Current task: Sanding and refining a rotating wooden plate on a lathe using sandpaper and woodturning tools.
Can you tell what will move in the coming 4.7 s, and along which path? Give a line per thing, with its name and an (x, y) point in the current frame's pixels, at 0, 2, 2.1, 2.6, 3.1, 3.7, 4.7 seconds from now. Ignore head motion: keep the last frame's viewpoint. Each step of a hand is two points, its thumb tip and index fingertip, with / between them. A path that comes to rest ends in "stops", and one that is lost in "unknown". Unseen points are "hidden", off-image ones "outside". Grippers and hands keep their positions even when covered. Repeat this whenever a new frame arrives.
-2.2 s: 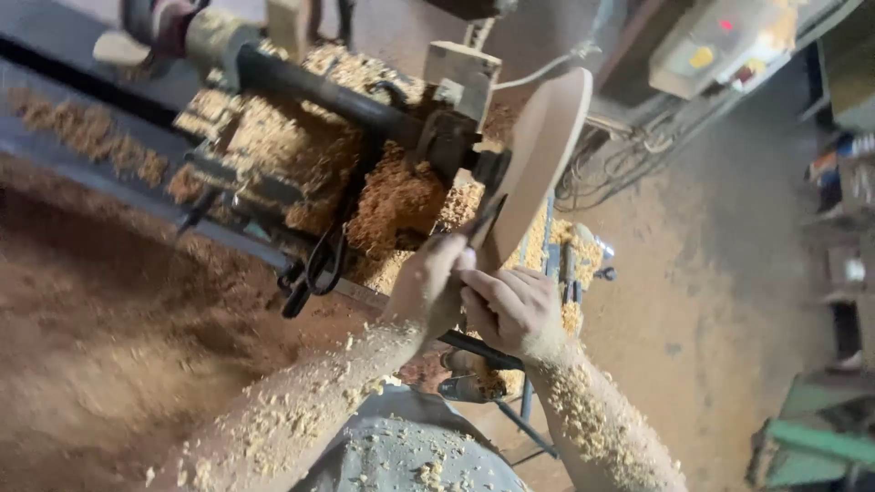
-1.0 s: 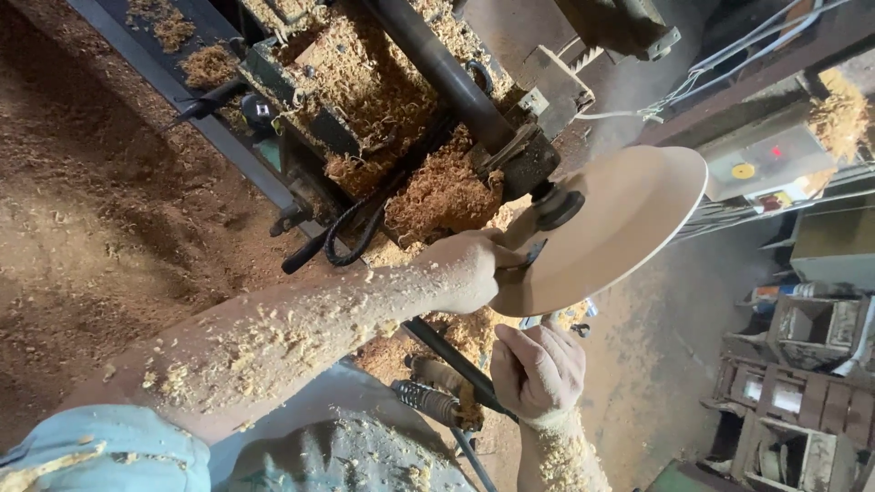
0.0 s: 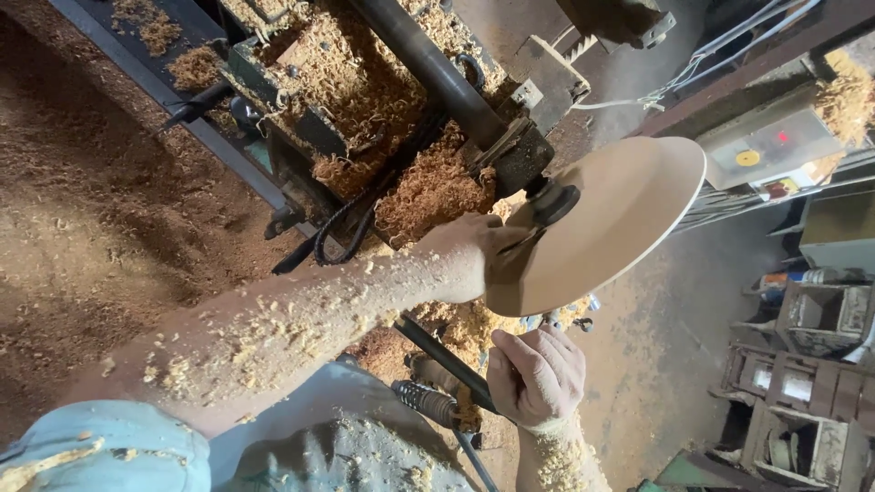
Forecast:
dark folded sandpaper strip: (521, 246) (504, 259) (510, 256) (514, 258) (527, 291) (634, 290) (594, 251)
left hand: (477, 271)/(529, 227) (491, 282)/(514, 266) (511, 267)/(509, 269) (514, 267)/(525, 253) (495, 330)/(530, 279) (570, 316)/(606, 292) (544, 282)/(559, 260)
right hand: (496, 348)/(497, 334) (492, 346)/(485, 341) (493, 346)/(485, 341) (500, 359)/(495, 344) (544, 356)/(550, 341) (658, 279)/(741, 271) (589, 246)/(723, 203)

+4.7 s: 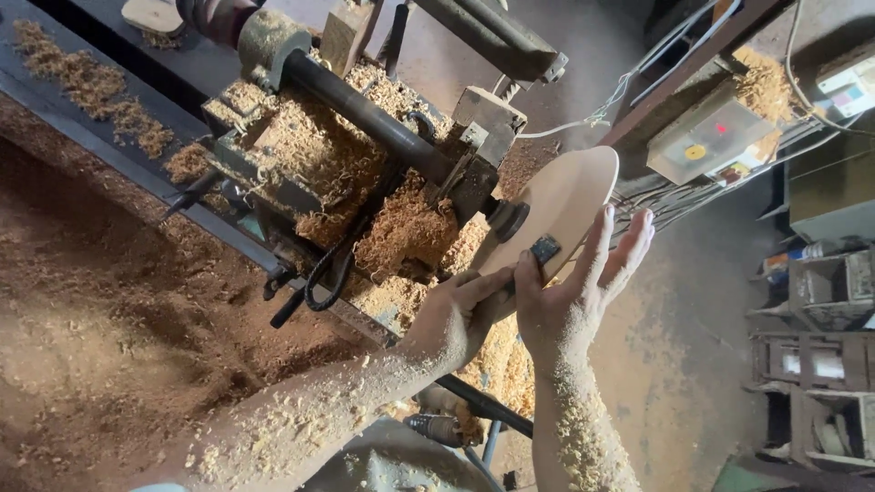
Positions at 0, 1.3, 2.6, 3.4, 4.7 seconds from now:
dark folded sandpaper strip: (533, 260) (531, 269) (556, 283) (561, 266) (550, 267)
left hand: (501, 294)/(510, 273) (498, 297)/(516, 275) (520, 311)/(539, 290) (524, 301)/(544, 284) (511, 300)/(528, 283)
right hand: (529, 256)/(614, 202) (526, 263)/(605, 216) (564, 276)/(568, 285) (558, 292)/(575, 278) (535, 302)/(538, 288)

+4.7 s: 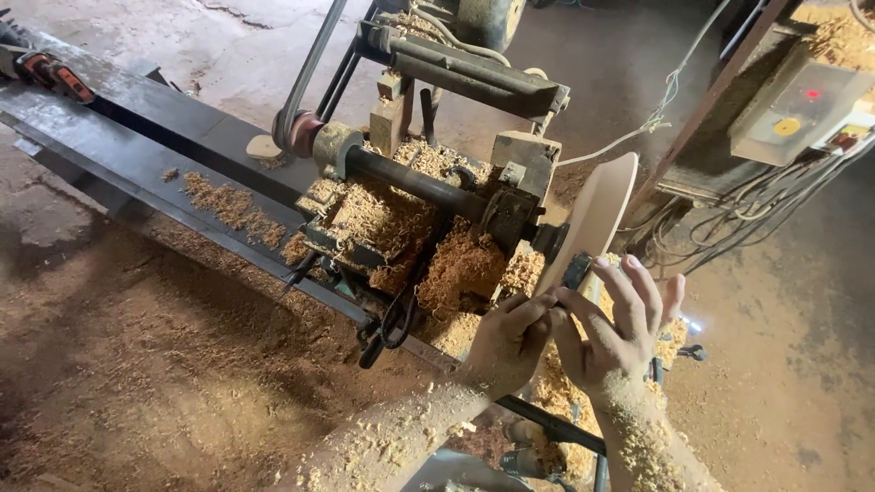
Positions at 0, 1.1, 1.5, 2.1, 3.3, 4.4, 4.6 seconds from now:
dark folded sandpaper strip: (570, 277) (586, 288) (582, 289) (572, 279) (588, 291) stops
left hand: (544, 314)/(559, 297) (548, 326)/(560, 300) (548, 323)/(560, 295) (554, 315)/(568, 291) (558, 322)/(573, 304) (567, 319)/(579, 300) (566, 320)/(577, 301)
right hand: (555, 311)/(558, 298) (585, 285)/(606, 282) (582, 283)/(599, 299) (598, 299)/(598, 315) (596, 281)/(603, 294) stops

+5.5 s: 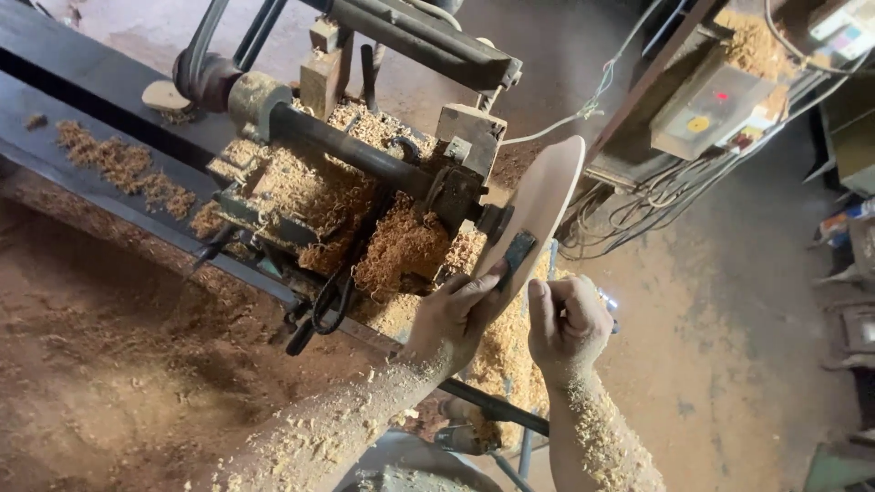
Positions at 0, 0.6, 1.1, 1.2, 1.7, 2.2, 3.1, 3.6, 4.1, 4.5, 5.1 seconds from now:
dark folded sandpaper strip: (511, 260) (539, 301) (510, 303) (506, 304) (490, 305) (487, 299) (501, 313) (506, 319) (491, 321) (488, 303) (486, 298)
left hand: (486, 296)/(488, 274) (511, 334)/(515, 288) (503, 348)/(517, 332) (495, 352)/(506, 338) (517, 341)/(524, 331) (523, 342)/(528, 333) (525, 344)/(531, 336) stops
right hand: (540, 277)/(539, 301) (539, 293)/(559, 277) (574, 301)/(568, 286) (543, 312)/(533, 294) (490, 317)/(491, 296) (491, 318)/(486, 292) (496, 328)/(505, 293) (497, 335)/(513, 297) (484, 338)/(499, 302) (494, 332)/(493, 295) (505, 320)/(492, 290)

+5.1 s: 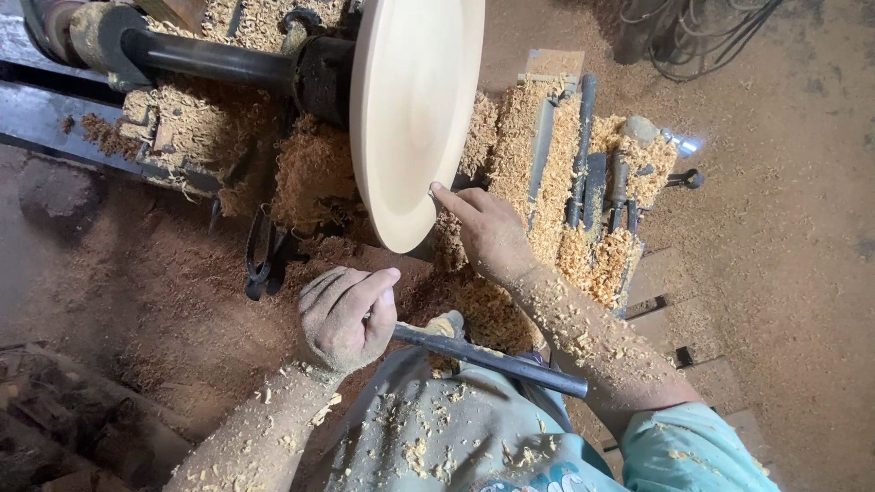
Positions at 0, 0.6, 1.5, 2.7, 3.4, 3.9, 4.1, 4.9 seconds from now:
dark folded sandpaper strip: (435, 198) (430, 200) (434, 208) (431, 200) (448, 159) (444, 152) (445, 146) (449, 132)
right hand: (471, 218)/(437, 187) (468, 224)/(432, 192) (444, 244)/(439, 195) (457, 232)/(436, 194) (446, 178)/(451, 146) (443, 163)/(445, 130) (443, 158)/(449, 122) (454, 146)/(456, 111)

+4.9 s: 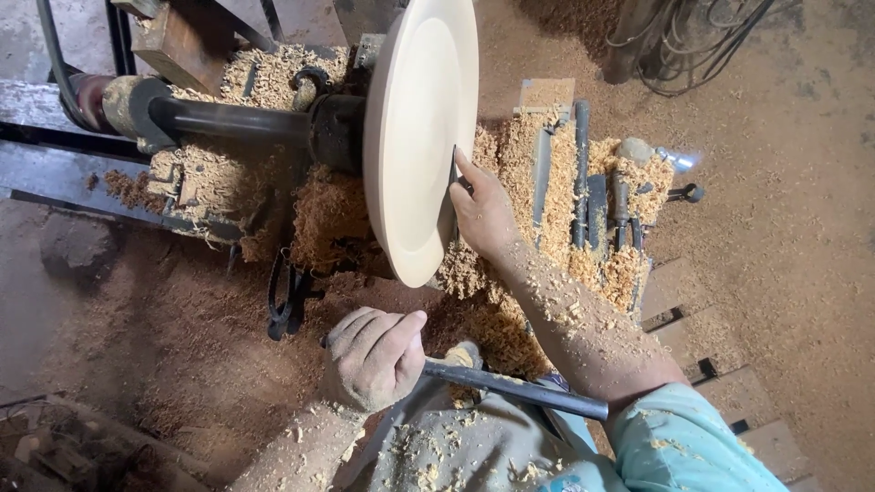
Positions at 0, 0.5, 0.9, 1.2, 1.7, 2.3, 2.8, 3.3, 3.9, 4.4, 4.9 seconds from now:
dark folded sandpaper strip: (454, 169) (442, 179) (432, 186) (430, 191) (429, 186) (431, 167) (445, 158) (453, 163) (452, 156) stops
right hand: (459, 183)/(459, 150) (441, 191)/(449, 155) (432, 201)/(440, 160) (431, 208)/(436, 165) (433, 205)/(437, 156) (435, 188)/(439, 143) (448, 177)/(452, 136) (455, 175)/(460, 140) (455, 168)/(458, 132) (459, 165)/(462, 128) (455, 162)/(459, 125)

